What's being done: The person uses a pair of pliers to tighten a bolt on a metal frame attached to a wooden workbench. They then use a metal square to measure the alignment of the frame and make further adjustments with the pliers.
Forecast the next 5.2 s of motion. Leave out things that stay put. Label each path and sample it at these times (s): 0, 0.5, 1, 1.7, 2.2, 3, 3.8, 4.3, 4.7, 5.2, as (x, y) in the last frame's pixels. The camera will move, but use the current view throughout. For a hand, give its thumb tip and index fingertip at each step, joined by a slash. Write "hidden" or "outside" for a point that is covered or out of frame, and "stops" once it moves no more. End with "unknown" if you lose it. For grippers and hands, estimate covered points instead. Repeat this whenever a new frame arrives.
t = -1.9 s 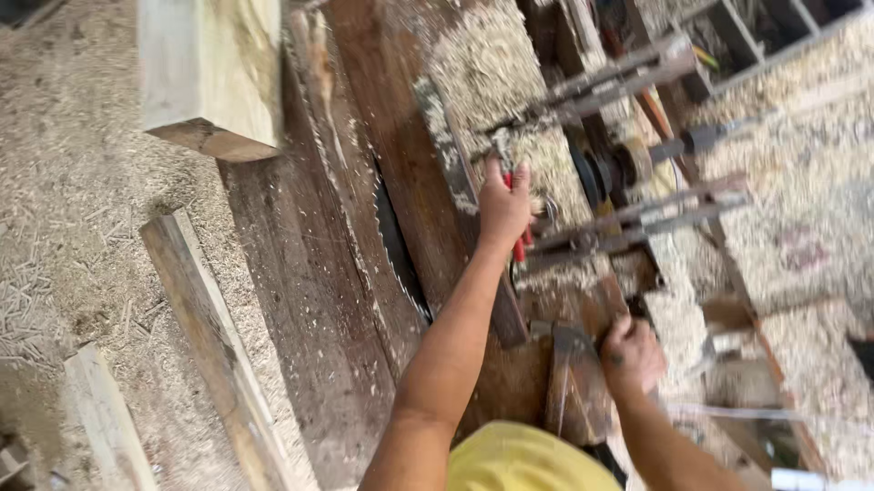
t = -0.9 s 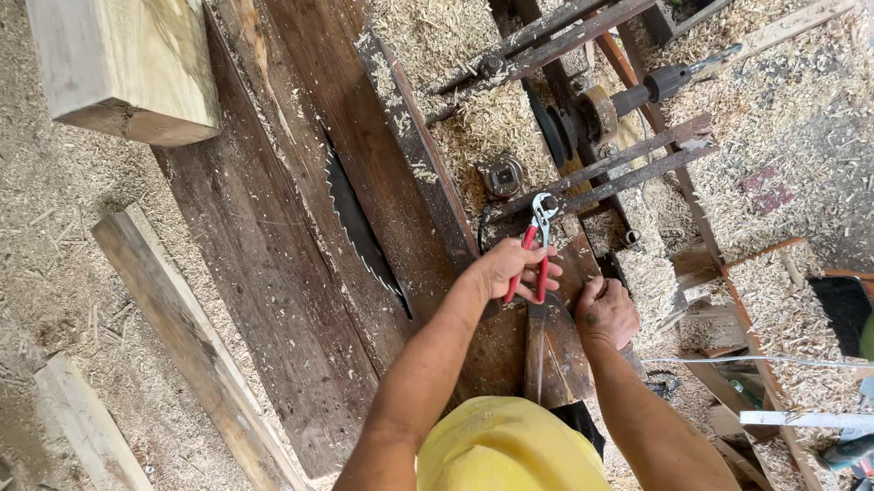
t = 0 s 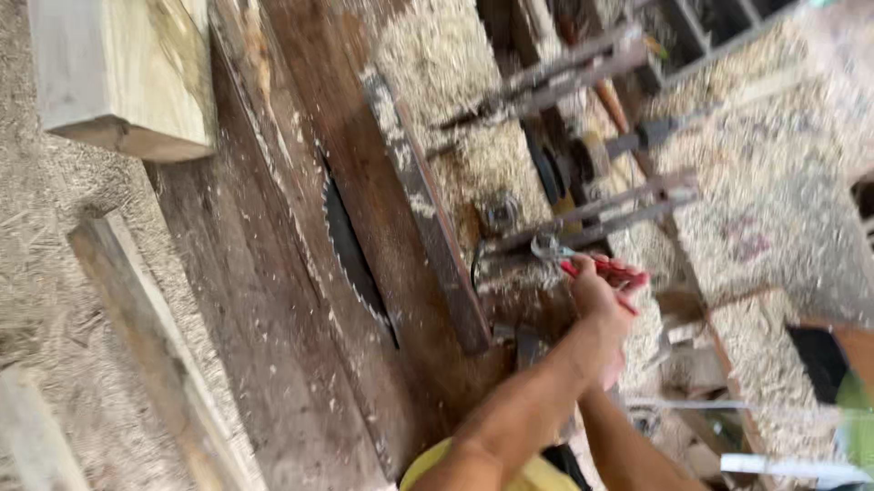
red-handled pliers: (584, 265) (518, 275) (550, 282) (530, 196) (479, 147) (542, 103) (456, 137) (481, 149) (523, 210) (544, 383)
left hand: (573, 253)/(600, 260) (525, 277)/(528, 299) (562, 267)/(574, 289) (530, 199)/(514, 218) (494, 149)/(505, 169) (523, 97)/(565, 90) (471, 140)/(474, 162) (493, 141)/(497, 161) (522, 197)/(541, 211) (560, 381)/(561, 399)
right hand: (576, 314)/(584, 319) (583, 316)/(588, 324) (575, 323)/(587, 324) (590, 315)/(592, 326) (593, 320)/(593, 332) (583, 321)/(590, 326) (585, 315)/(585, 330) (578, 319)/(582, 326) (582, 319)/(586, 329) (582, 298)/(586, 305)

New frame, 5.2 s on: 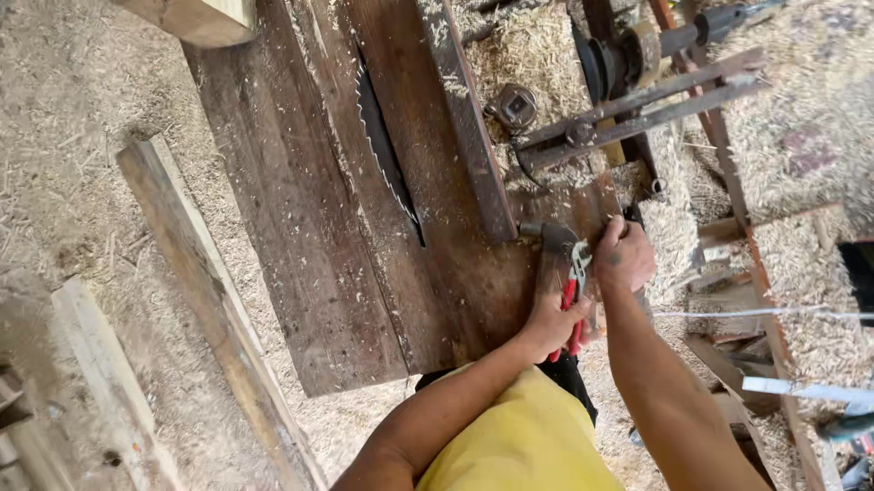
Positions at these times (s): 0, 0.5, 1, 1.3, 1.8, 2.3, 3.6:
metal saw fence frame with slotted arms: (466, 102) (466, 102) (468, 87) (484, 90) (450, 39) (424, 61) (404, 87)
left hand: (588, 298)/(587, 316) (438, 276)/(432, 271) (340, 247)/(318, 277) (352, 241)/(329, 269) (343, 231)/(318, 261) (356, 237)/(334, 265) (350, 257)/(330, 288)
right hand: (620, 217)/(623, 228) (641, 219)/(641, 224) (597, 104)/(626, 143) (601, 98)/(637, 98) (448, 68)/(465, 52) (395, 142)/(394, 121) (434, 126)/(445, 44)

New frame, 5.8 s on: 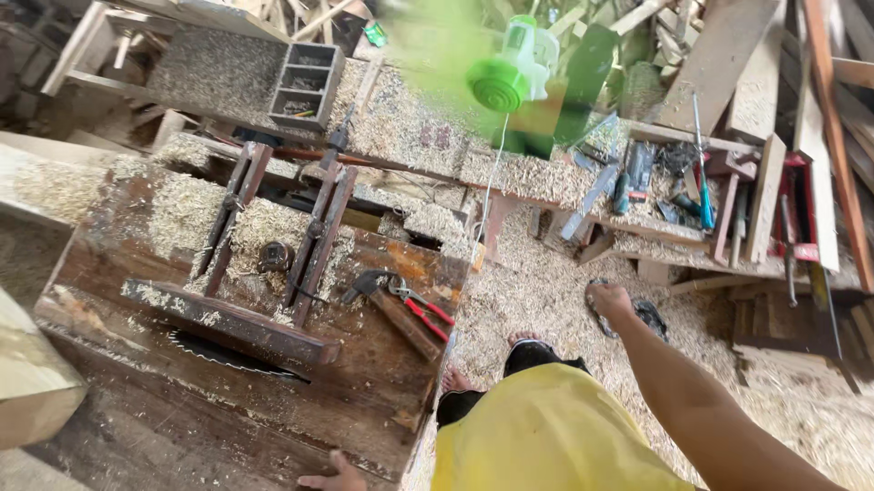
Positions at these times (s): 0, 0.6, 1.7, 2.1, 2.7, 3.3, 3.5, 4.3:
metal try square: (590, 202) (586, 191) (506, 374) (440, 451) (302, 455) (271, 394) (274, 387) (263, 388)
metal saw fence frame with slotted arms: (229, 323) (229, 323) (229, 323) (229, 323) (233, 312) (266, 316) (268, 317) (289, 319)
right hand: (579, 282)/(585, 287) (569, 187)/(570, 202) (528, 360)/(527, 369) (472, 436)/(483, 451) (345, 342)/(329, 300) (357, 339)/(339, 299) (353, 341)/(335, 301) (341, 337)/(326, 309)

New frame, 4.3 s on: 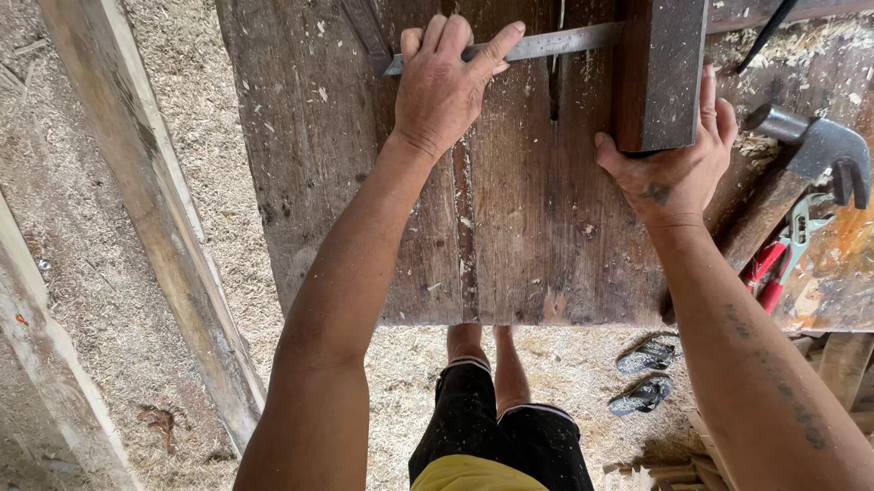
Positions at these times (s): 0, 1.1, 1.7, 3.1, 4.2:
metal try square: (489, 52) (492, 61) (476, 36) outside outside
metal saw fence frame with slotted arms: (672, 48) (674, 8) outside outside outside
left hand: (488, 61)/(521, 25) (487, 70)/(526, 35) (483, 54)/(494, 9) outside outside
right hand: (609, 144)/(660, 91) (608, 145)/(662, 93) (611, 145)/(651, 98) (606, 173)/(644, 138) (601, 182)/(635, 157)

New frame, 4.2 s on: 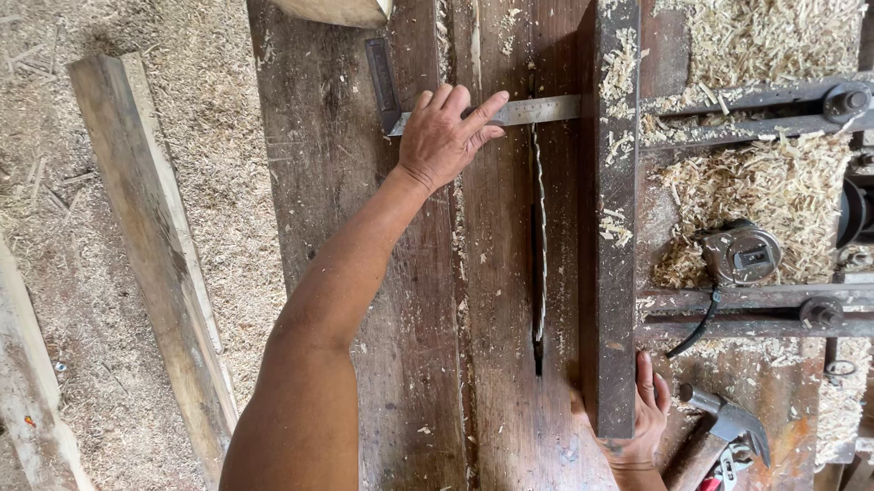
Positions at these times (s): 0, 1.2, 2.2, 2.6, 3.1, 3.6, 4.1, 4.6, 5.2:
metal try square: (478, 116) (480, 117) (410, 183) (482, 311) (488, 296) stops
metal saw fence frame with slotted arms: (615, 211) (613, 210) (616, 226) (614, 261) (615, 269) (614, 270) (612, 268) (612, 264) (611, 201)
left hand: (501, 132)/(507, 87) (503, 131)/(515, 90) (475, 149)/(460, 127) (501, 315)/(510, 305) (502, 302)/(516, 286) stops
right hand: (574, 389)/(600, 368) (568, 390)/(599, 361) (574, 376)/(608, 346) (571, 364)/(609, 339) (573, 359)/(611, 328) (570, 357)/(612, 324) (570, 356)/(610, 323) (572, 357)/(612, 325) (574, 366)/(607, 333)

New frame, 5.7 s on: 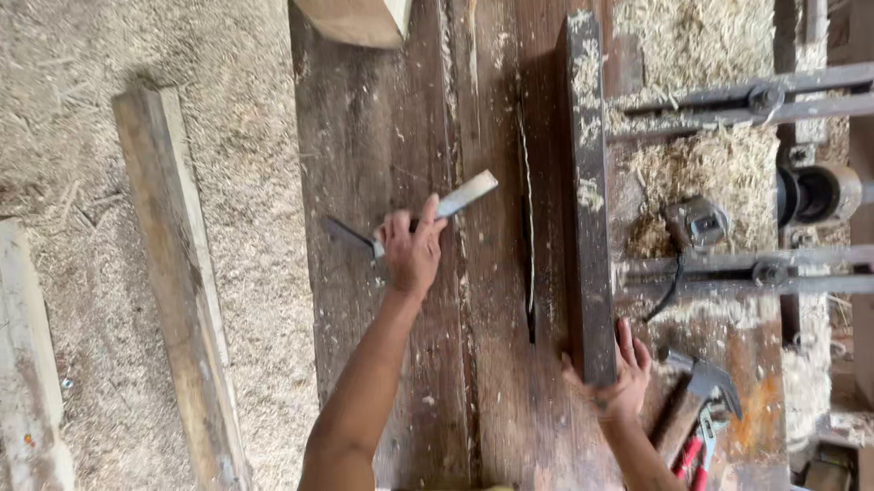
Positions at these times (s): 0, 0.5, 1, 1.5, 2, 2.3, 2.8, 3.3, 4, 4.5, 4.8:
metal try square: (429, 215) (471, 130) (477, 128) (476, 126) (477, 126) (447, 159) (471, 295) (485, 279) (487, 283) (430, 275) (427, 279)
metal saw fence frame with slotted arms: (590, 195) (596, 202) (597, 206) (598, 209) (596, 208) (593, 198) (591, 216) (599, 259) (602, 262) (597, 194) (586, 199)
left hand: (447, 227)/(438, 203) (484, 138)/(501, 110) (492, 133)/(509, 106) (491, 133)/(509, 107) (488, 132)/(507, 104) (461, 163)/(461, 136) (483, 302)/(497, 288) (494, 281)/(514, 272) (499, 290)/(507, 273) (445, 262)/(423, 256) (447, 268)/(420, 259)
right hand: (564, 356)/(597, 329) (569, 363)/(593, 346) (568, 367)/(596, 349) (570, 368)/(592, 353) (567, 368)/(589, 356) (564, 361)/(590, 340) (564, 347)/(590, 319) (564, 337)/(602, 307) (571, 338)/(615, 303) (575, 357)/(618, 328) (723, 326)/(753, 312)

